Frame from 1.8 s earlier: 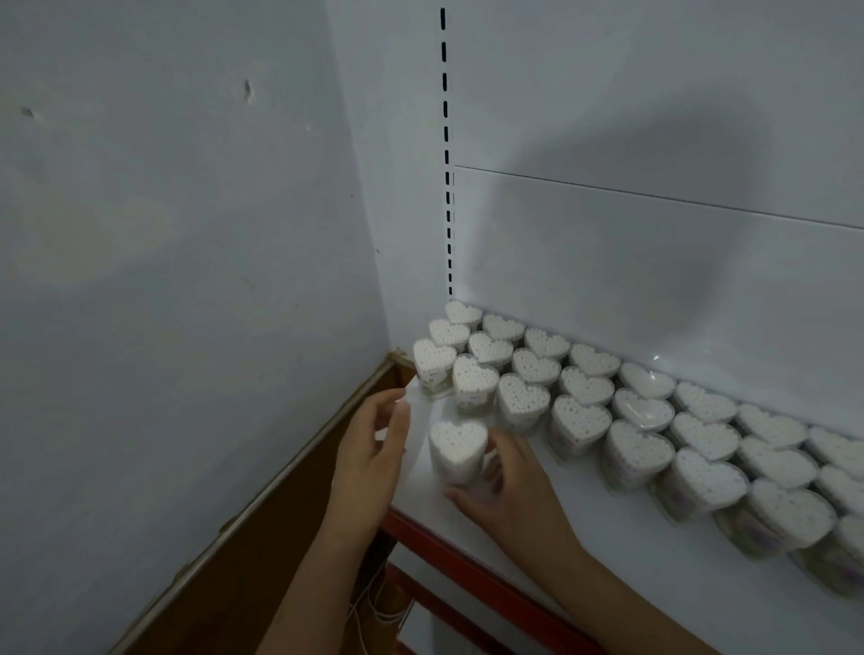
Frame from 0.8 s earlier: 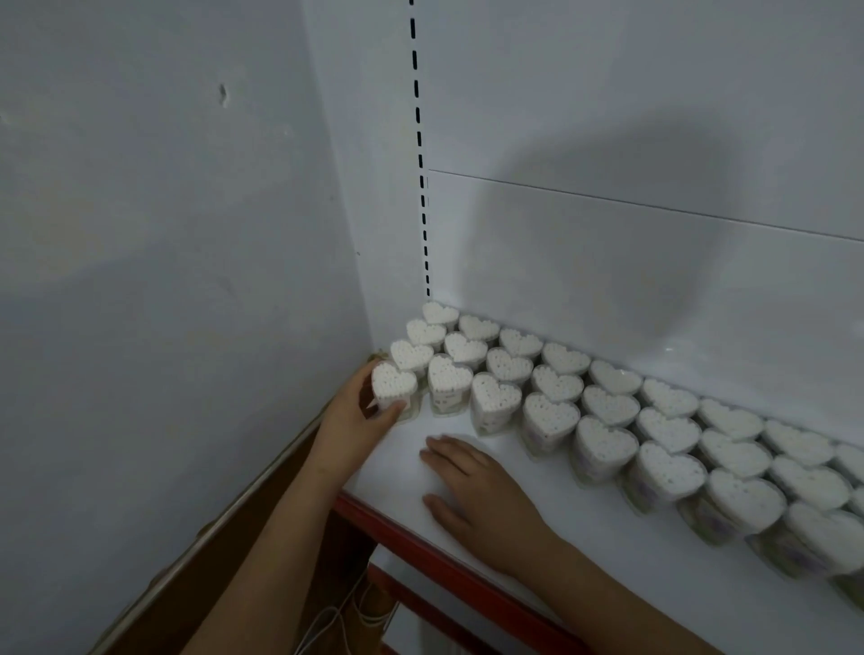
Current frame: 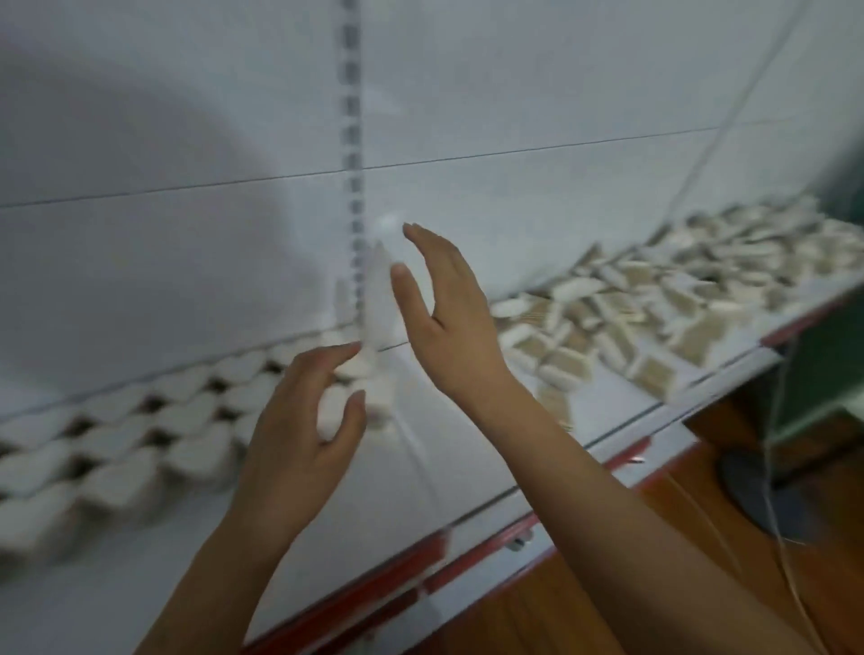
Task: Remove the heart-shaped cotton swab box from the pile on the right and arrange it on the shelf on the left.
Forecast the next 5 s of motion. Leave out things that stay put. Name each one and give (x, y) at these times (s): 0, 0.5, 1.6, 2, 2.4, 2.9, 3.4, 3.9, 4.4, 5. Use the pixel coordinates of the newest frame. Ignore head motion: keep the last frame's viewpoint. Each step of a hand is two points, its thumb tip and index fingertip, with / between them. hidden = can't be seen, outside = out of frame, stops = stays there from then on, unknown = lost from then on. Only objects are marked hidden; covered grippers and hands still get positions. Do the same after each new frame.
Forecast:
heart-shaped cotton swab box: hidden hidden (789, 206) (771, 210) outside outside (840, 228) (821, 252) (773, 395) (483, 576)
heart-shaped cotton swab box: hidden hidden (854, 227) (854, 227) (854, 227) (841, 229) outside (808, 197) (731, 303) (399, 478)
left hand: (359, 394)/(363, 350) (828, 365)/(835, 338) (809, 273)/(783, 257) (825, 273)/(799, 242) (854, 227)/(818, 204) (848, 220)/(825, 212) (830, 246)/(822, 222) (806, 259)/(801, 241) (757, 384)/(747, 387) (496, 554)/(446, 573)
right hand: (397, 267)/(407, 231) outside (832, 205)/(831, 188) (746, 223)/(747, 207) (847, 246)/(833, 202) (829, 240)/(825, 223) (848, 199)/(850, 187) (787, 194)/(774, 183) (715, 317)/(684, 285) (379, 515)/(360, 463)

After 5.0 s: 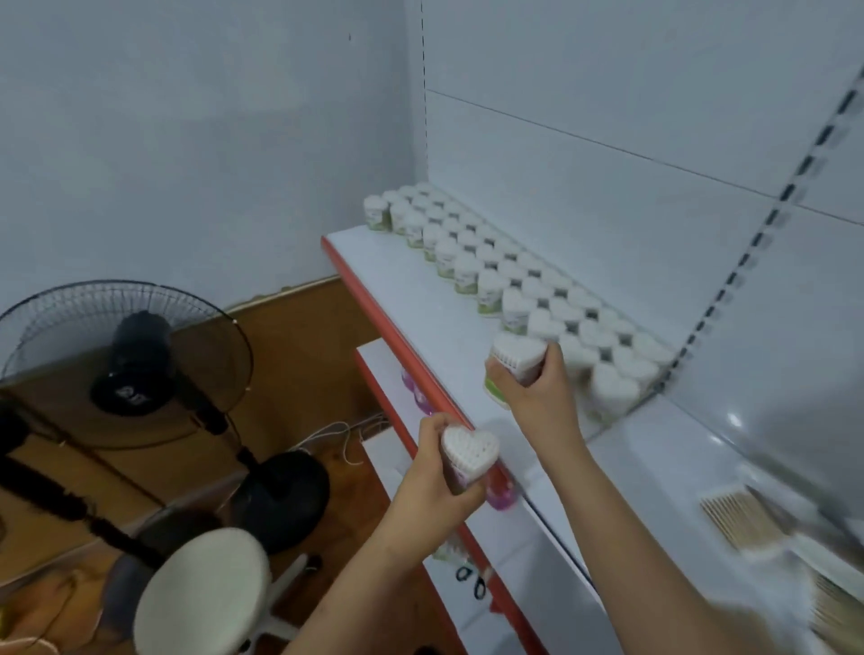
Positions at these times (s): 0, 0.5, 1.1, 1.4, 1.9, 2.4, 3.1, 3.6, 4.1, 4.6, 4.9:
heart-shaped cotton swab box: (377, 212) (377, 212) (377, 212) (377, 212) (377, 212) (371, 202) (357, 182) stops
heart-shaped cotton swab box: (468, 456) (363, 283) (380, 228) (384, 221) (385, 220) (385, 221) (380, 214) (365, 182) stops
heart-shaped cotton swab box: (516, 365) (419, 285) (390, 261) (390, 262) (389, 259) (389, 258) (390, 258) (383, 225) (392, 229) (397, 227) (389, 214)
left hand: (490, 481)/(465, 421) (377, 293)/(360, 266) (382, 233)/(377, 217) (384, 229)/(379, 213) (383, 226)/(378, 210) (371, 207)/(370, 193) (379, 213)/(379, 198) (389, 238)/(395, 213) (395, 240)/(399, 221) (399, 238)/(402, 219) (397, 221)/(400, 204)
right hand: (488, 360)/(520, 346) (401, 288)/(426, 278) (373, 276)/(419, 246) (375, 276)/(417, 245) (373, 271)/(413, 249) (373, 271)/(412, 248) (375, 277)/(400, 253) (372, 250)/(400, 232) (386, 266)/(406, 254) (386, 267)/(404, 252) (384, 250)/(395, 237)

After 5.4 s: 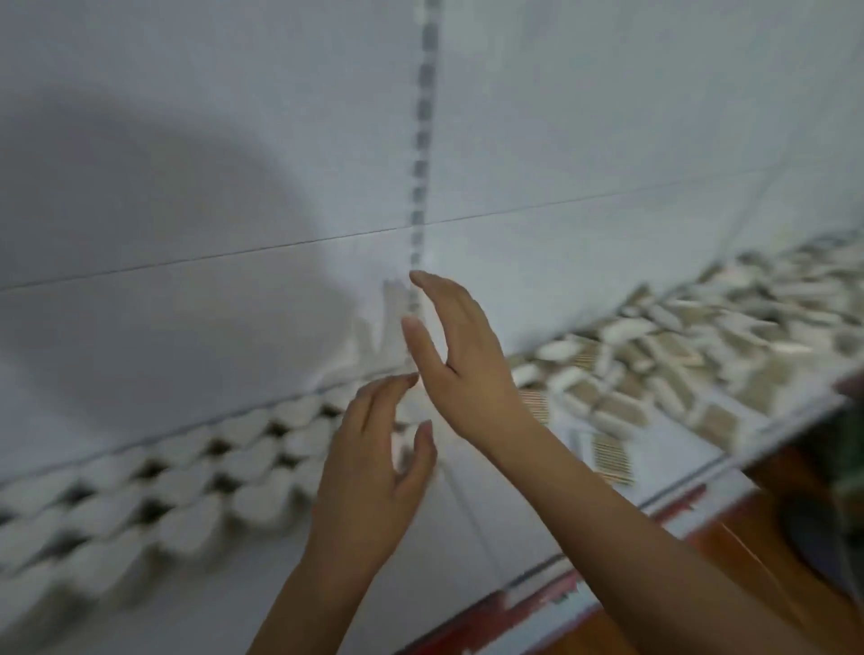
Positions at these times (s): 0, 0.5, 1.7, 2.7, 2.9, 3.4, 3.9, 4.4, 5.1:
heart-shaped cotton swab box: hidden hidden (784, 260) outside outside outside outside (812, 542) outside
heart-shaped cotton swab box: hidden hidden outside outside outside outside (824, 303) (725, 439) (320, 630)
left hand: (423, 417)/(418, 378) outside (827, 313)/(827, 314) outside outside outside/(857, 265) outside/(836, 369) (785, 516)/(728, 544) outside
right hand: (411, 314)/(414, 275) outside (776, 272)/(766, 251) outside outside outside/(861, 213) (834, 330)/(801, 260) (743, 482)/(689, 396) outside/(289, 594)

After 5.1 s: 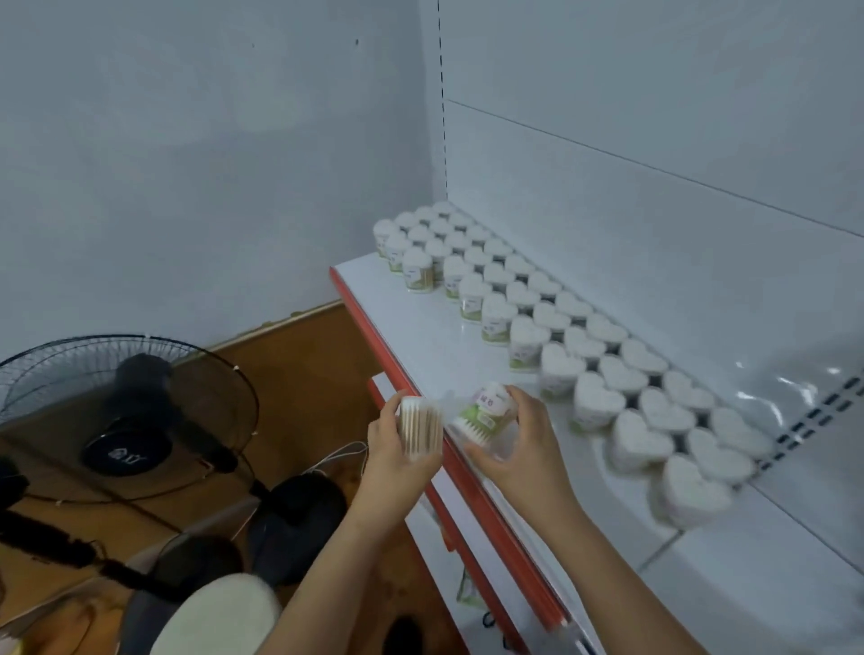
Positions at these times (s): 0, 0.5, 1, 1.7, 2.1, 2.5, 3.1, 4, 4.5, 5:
heart-shaped cotton swab box: (420, 427) (383, 299) (409, 280) (426, 275) (425, 273) (425, 273) (425, 273) (425, 273) hidden hidden
heart-shaped cotton swab box: (486, 415) (427, 350) (423, 347) (429, 342) (427, 338) (423, 315) (436, 301) (439, 277) hidden hidden
left hand: (440, 451)/(413, 389) (402, 306)/(393, 288) (422, 308)/(422, 274) (426, 296)/(422, 276) (417, 295)/(408, 276) (431, 333)/(437, 321) (439, 325)/(442, 290) (464, 317)/(459, 295) outside unknown
right hand: (464, 445)/(500, 387) (403, 354)/(436, 302) (414, 299)/(425, 283) (433, 340)/(449, 320) (403, 358)/(457, 313) (393, 336)/(440, 304) (450, 325)/(465, 302) (522, 325)/(532, 311) unknown

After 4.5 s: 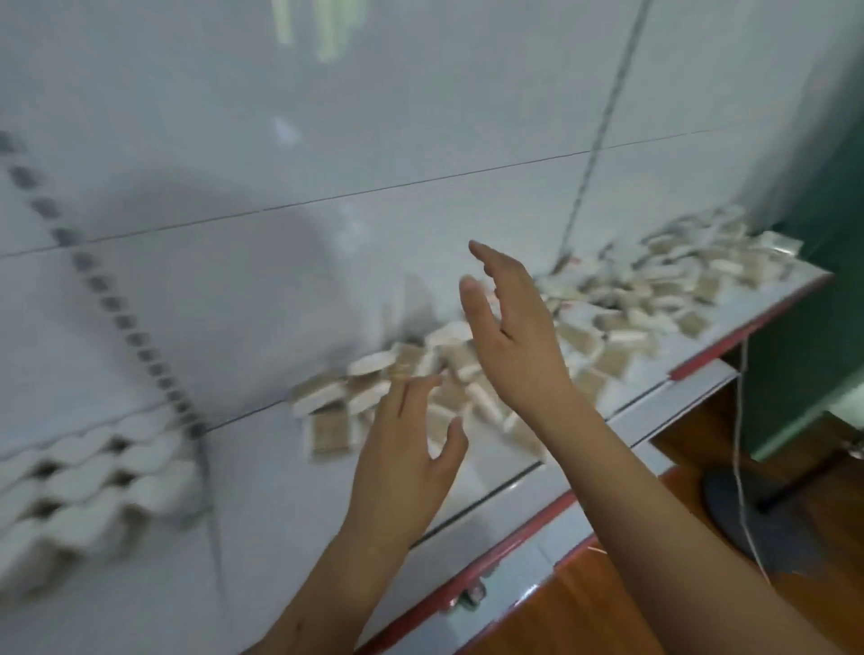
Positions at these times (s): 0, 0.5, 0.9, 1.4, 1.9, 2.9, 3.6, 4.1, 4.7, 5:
heart-shaped cotton swab box: hidden hidden hidden (708, 242) (708, 242) (741, 240) (721, 255) (669, 397) (401, 652) outside
heart-shaped cotton swab box: hidden hidden hidden (762, 254) (762, 254) (757, 250) (735, 217) (673, 299) (337, 513) (50, 648)
left hand: (458, 417)/(451, 376) (750, 371)/(743, 343) (764, 306)/(764, 289) (767, 263)/(760, 253) (743, 268)/(721, 256) (762, 213)/(746, 223) (744, 252)/(727, 232) (692, 387)/(662, 376) (431, 623)/(358, 638) outside
right hand: (469, 279)/(473, 243) outside outside/(862, 207) (800, 214)/(800, 198) (730, 239)/(718, 227) (777, 239)/(772, 227) (753, 209)/(753, 195) (708, 290)/(657, 268) (336, 524)/(315, 482) outside/(32, 605)

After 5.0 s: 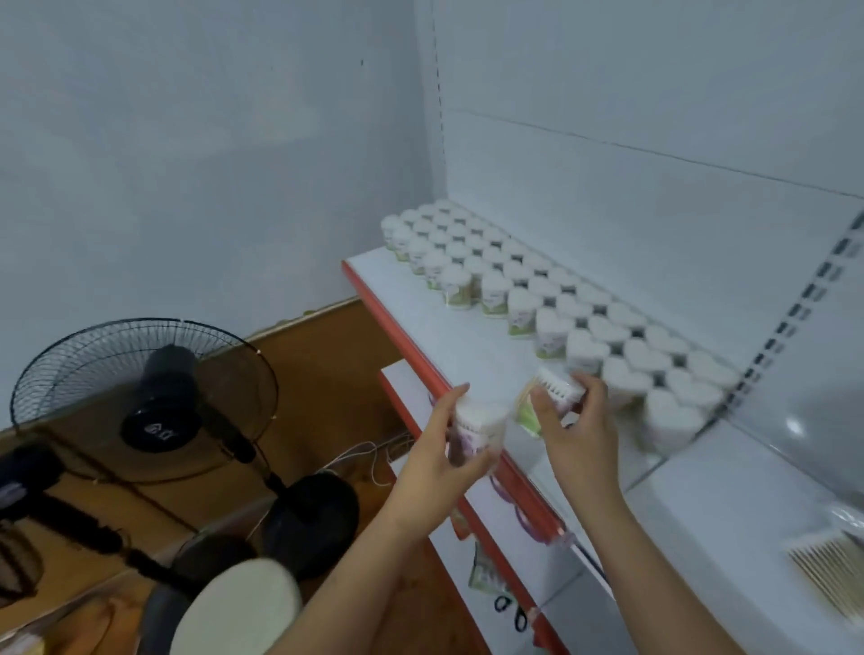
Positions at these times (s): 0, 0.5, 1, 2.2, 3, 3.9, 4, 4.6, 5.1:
heart-shaped cotton swab box: (478, 428) (455, 314) (470, 301) (466, 292) (466, 292) hidden hidden hidden hidden
heart-shaped cotton swab box: (549, 398) (483, 345) (486, 349) (492, 316) (484, 300) hidden hidden hidden hidden
left hand: (499, 449)/(473, 387) (459, 325)/(441, 295) (472, 317)/(459, 291) (492, 338)/(485, 318) (587, 362)/(595, 351) unknown
right hand: (536, 390)/(565, 375) (457, 356)/(508, 318) (465, 365)/(504, 330) (501, 353)/(508, 321) (635, 257)/(671, 245) unknown

